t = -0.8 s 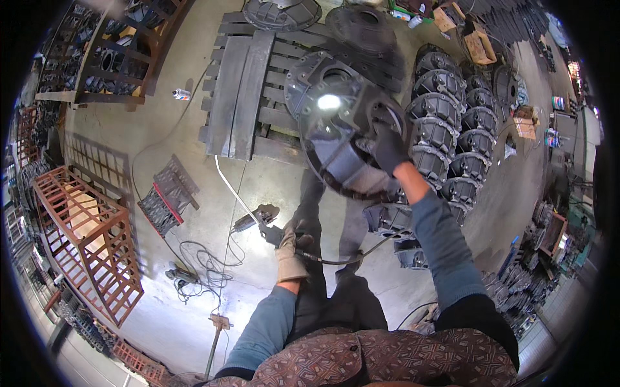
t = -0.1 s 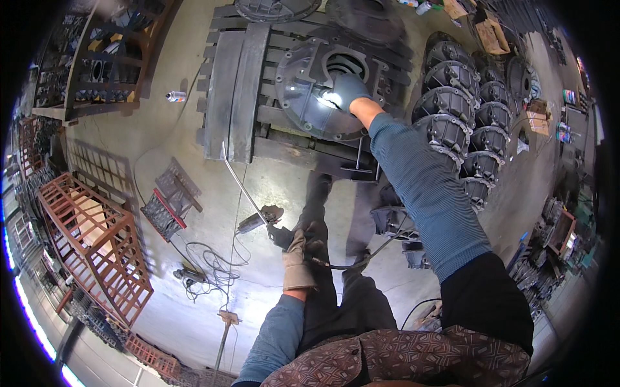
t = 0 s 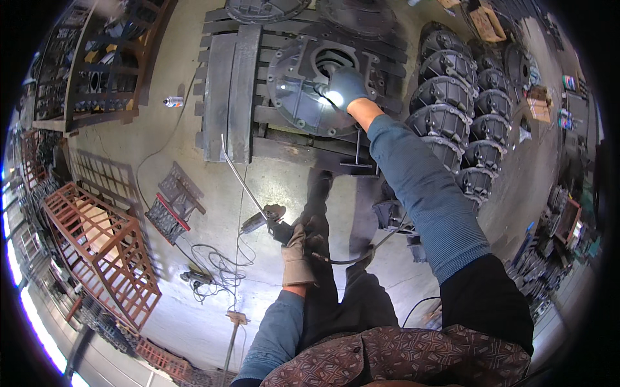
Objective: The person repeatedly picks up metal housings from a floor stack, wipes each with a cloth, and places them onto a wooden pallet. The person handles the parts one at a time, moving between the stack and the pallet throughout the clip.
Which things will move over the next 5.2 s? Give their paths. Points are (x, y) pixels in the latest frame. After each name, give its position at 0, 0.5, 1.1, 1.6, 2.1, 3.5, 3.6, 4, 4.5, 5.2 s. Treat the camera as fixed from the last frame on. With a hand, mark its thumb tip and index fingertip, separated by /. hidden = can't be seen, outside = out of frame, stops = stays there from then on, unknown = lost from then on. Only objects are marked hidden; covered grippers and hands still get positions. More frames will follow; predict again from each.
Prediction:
long-nozzle air gun with hose: (279, 229) (312, 221) (436, 256) (449, 273) (433, 268) hidden hidden hidden (488, 232) (481, 199)
left hand: (299, 223)/(308, 219) (336, 227)/(337, 220) (426, 271)/(417, 260) (443, 278)/(440, 271) (433, 271)/(432, 263) (433, 268)/(435, 260) (441, 275)/(444, 267) (466, 258)/(469, 249) (474, 240)/(474, 231) (487, 198)/(483, 187)
right hand: (321, 89)/(332, 73) (392, 248)/(394, 245) (383, 323)/(380, 322) (347, 337)/(343, 335) (367, 337)/(364, 333) (332, 340)/(327, 336) (332, 339)/(328, 334) (342, 338)/(338, 334) (349, 339)/(345, 335) (403, 288)/(400, 286)

